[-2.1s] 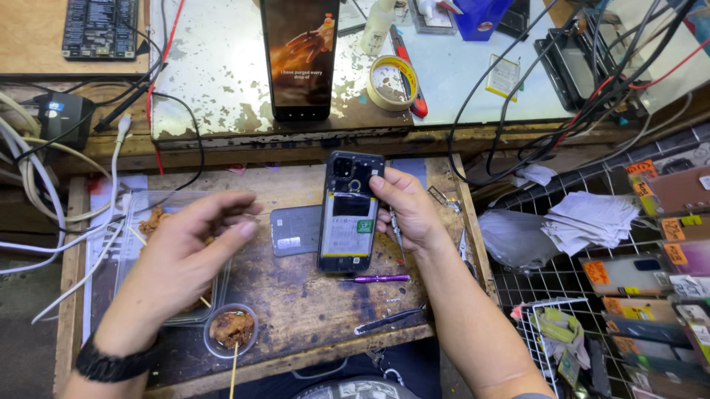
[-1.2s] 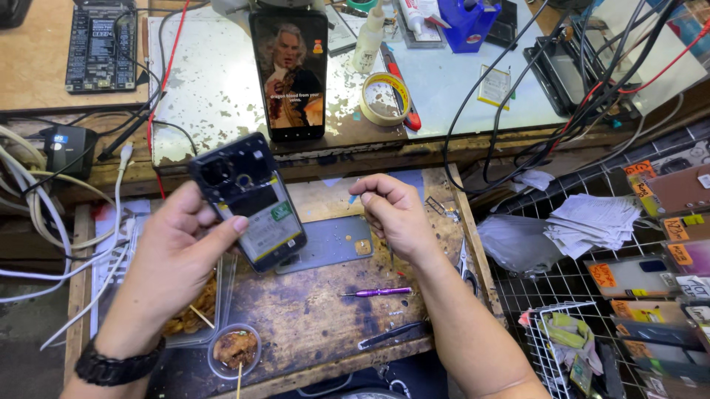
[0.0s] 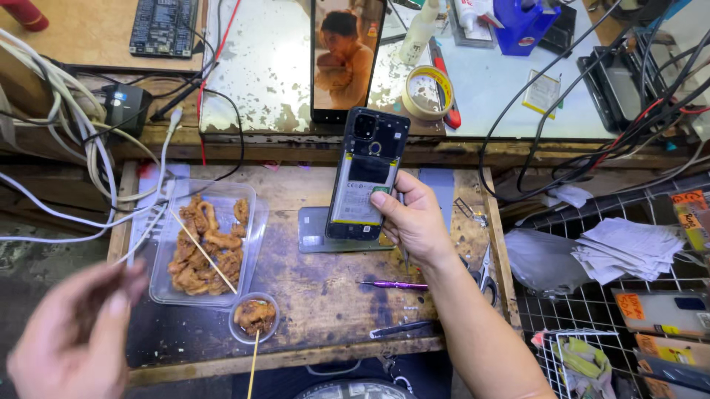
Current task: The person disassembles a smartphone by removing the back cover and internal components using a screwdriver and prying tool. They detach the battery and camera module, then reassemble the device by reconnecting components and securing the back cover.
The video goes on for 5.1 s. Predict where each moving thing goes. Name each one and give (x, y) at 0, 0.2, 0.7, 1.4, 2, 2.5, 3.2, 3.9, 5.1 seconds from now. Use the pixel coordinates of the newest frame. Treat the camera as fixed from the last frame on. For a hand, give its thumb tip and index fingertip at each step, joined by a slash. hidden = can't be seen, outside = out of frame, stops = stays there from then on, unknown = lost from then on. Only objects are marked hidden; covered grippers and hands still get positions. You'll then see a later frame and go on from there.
black smartphone with exposed battery: (367, 175) (366, 171) (370, 178) (368, 179) (359, 186) (353, 199) (352, 199) (335, 190) (360, 210)
small sauce cup with food and skewer: (254, 318) (254, 318) (252, 324) (174, 338) (173, 331) stops
silver metal prying knife: (404, 250) (402, 257) (406, 257) (406, 259) hidden hidden (430, 207) (412, 197) (444, 178)
left hand: (120, 300)/(111, 270) (216, 374)/(174, 336) (283, 332)/(214, 308) (204, 337)/(123, 330) (272, 370)/(241, 353) (357, 205)/(362, 182) (316, 174)/(368, 172) (296, 169)/(350, 160) (330, 185)/(376, 178)
right hand: (375, 193)/(368, 180) (375, 192)/(369, 182) (375, 197)/(370, 187) (375, 197)/(369, 187) (369, 203)/(362, 192) (362, 212)/(354, 196) (459, 176)/(449, 167) (404, 204)/(423, 182) (446, 188)/(473, 175)

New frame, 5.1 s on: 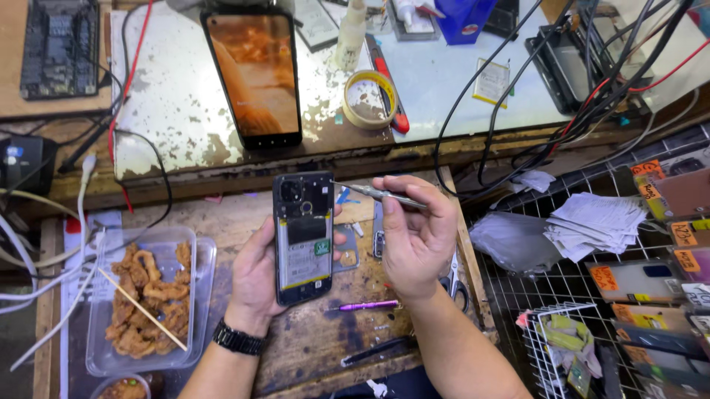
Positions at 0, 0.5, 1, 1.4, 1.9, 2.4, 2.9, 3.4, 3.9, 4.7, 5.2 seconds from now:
black smartphone with exposed battery: (304, 237) (300, 242) (307, 250) (310, 255) (308, 256) (276, 245) (284, 246) (310, 261) (309, 258) (299, 252) (308, 257)
silver metal prying knife: (383, 195) (386, 198) (362, 211) (369, 207) (357, 208) (338, 221) (348, 223) (337, 240) (340, 239) (338, 232) (336, 239)
left hand: (266, 217)/(318, 200) (263, 223)/(320, 208) (276, 229)/(322, 214) (291, 243)/(326, 209) (292, 244)/(321, 216) (244, 223)/(286, 199) (249, 222)/(296, 204) (296, 236)/(327, 214) (307, 242)/(321, 211) (278, 227)/(310, 210) (301, 239)/(318, 211)
right hand: (387, 205)/(410, 189) (385, 205)/(409, 184) (339, 213)/(340, 196) (344, 207)/(352, 185) (344, 206)/(347, 192) (329, 227)/(328, 212) (328, 225)/(328, 208) (317, 241)/(319, 220) (321, 242)/(323, 218) (318, 233)/(322, 217) (315, 239)/(319, 222)

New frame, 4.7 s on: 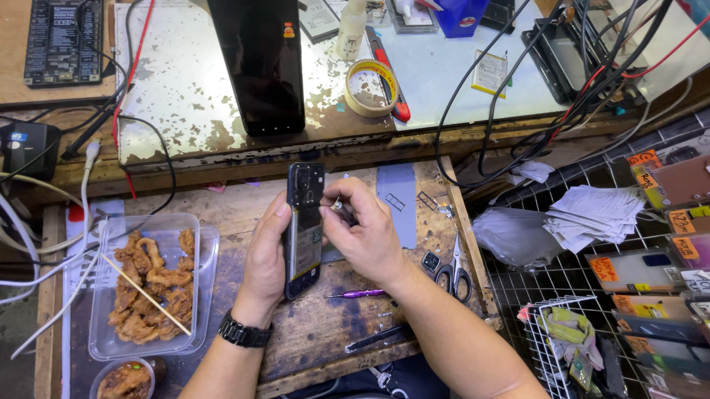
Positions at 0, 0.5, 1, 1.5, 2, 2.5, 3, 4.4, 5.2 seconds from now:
silver metal prying knife: (342, 211) (340, 217) (341, 218) (342, 216) (339, 223) (336, 222) (329, 220) (350, 208) (334, 214)
left hand: (283, 204)/(314, 189) (305, 216)/(322, 190) (310, 217)/(323, 189) (300, 213)/(323, 190) (306, 217)/(327, 193) (304, 216)/(325, 191) (306, 215)/(325, 192) (275, 211)/(320, 201) (293, 217)/(324, 197)

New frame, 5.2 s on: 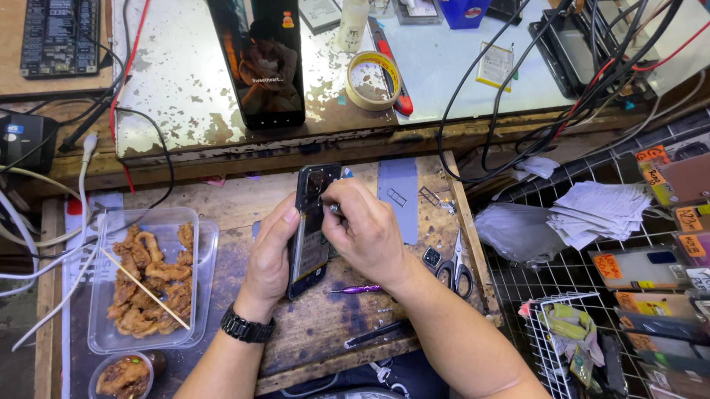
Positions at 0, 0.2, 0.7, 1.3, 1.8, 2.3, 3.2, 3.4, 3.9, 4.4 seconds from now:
black smartphone with exposed battery: (311, 233) (310, 233) (309, 233) (309, 231) (308, 232) (299, 223) (287, 221) (288, 221) (280, 217) (314, 208)
silver metal prying knife: (335, 209) (334, 206) (330, 204) (342, 204) (343, 207) (383, 200) (367, 190) (376, 200) (327, 239) (375, 207)
left hand: (293, 212)/(325, 192) (295, 210)/(324, 192) (296, 210)/(322, 193) (297, 208)/(321, 188) (294, 206)/(320, 189) (264, 197)/(309, 181) (248, 194)/(303, 180) (247, 194)/(300, 177) (250, 198)/(278, 171) (337, 234)/(287, 169)
right hand: (329, 208)/(328, 194) (329, 208)/(328, 193) (329, 208)/(327, 190) (326, 204)/(333, 180) (324, 205)/(332, 181) (394, 184)/(398, 174) (364, 189)/(379, 171) (376, 183)/(376, 165) (313, 250)/(302, 226) (343, 208)/(332, 188)

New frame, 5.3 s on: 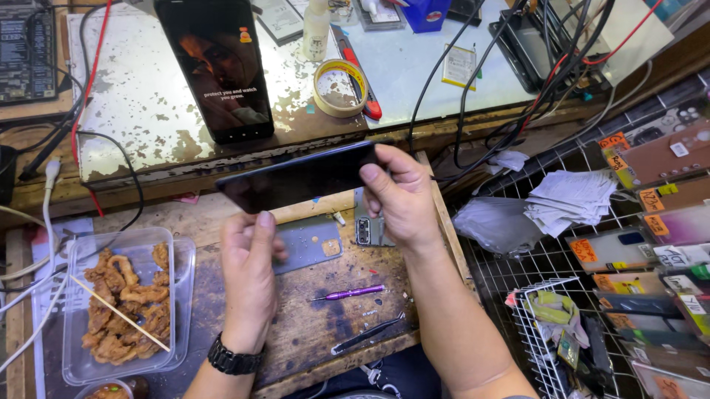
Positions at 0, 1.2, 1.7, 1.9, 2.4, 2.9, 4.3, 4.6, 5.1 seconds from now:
black smartphone with exposed battery: (300, 178) (242, 222) (235, 222) (237, 225) (238, 223) (260, 229) (272, 232) (277, 232) (294, 239)
silver metal prying knife: hidden (324, 240) (315, 240) (313, 242) (306, 237) (315, 223) (313, 218) (319, 220) (329, 223)
left hand: (267, 215)/(266, 211) (234, 205)/(192, 186) (239, 205)/(187, 187) (247, 206)/(194, 186) (266, 213)/(193, 174) (284, 221)/(228, 177) (307, 241)/(240, 188) (308, 241)/(243, 190) (319, 254)/(267, 213)
right hand: (369, 171)/(369, 149) (306, 260)/(280, 235) (295, 259)/(272, 241) (292, 259)/(275, 246) (284, 251)/(263, 194) (299, 232)/(280, 178) (314, 225)/(292, 206) (317, 225)/(297, 212) (334, 235)/(283, 203)

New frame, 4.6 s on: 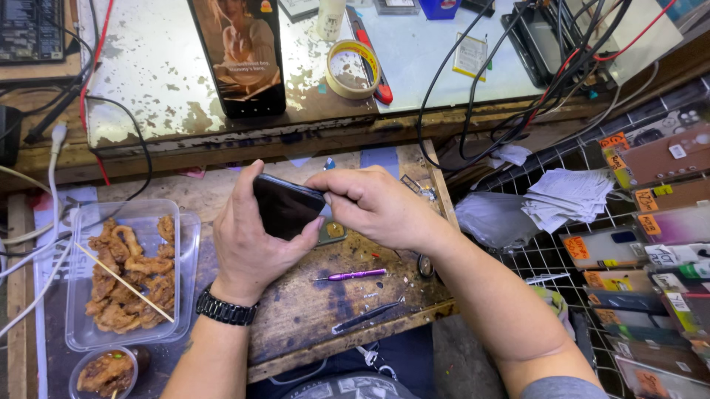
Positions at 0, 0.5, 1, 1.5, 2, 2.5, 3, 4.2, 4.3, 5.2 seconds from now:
black smartphone with exposed battery: (288, 207) (305, 215) (311, 221) (314, 220) (292, 201) (273, 183) (242, 196) (261, 187) stops
left hand: (318, 218)/(257, 162) (329, 232)/(281, 187) (330, 237)/(291, 193) (327, 239)/(298, 189) (328, 224)/(251, 153) (293, 207)/(204, 162) (254, 191)/(208, 162) (302, 216)/(212, 147) (302, 215)/(211, 144) (313, 215)/(197, 149)
right hand: (329, 202)/(309, 188) (346, 213)/(297, 178) (339, 221)/(292, 188) (330, 210)/(296, 186) (357, 200)/(341, 166) (342, 196)/(336, 165) (307, 229)/(297, 211) (320, 222)/(310, 204) (322, 221)/(309, 202) (318, 221)/(304, 202)

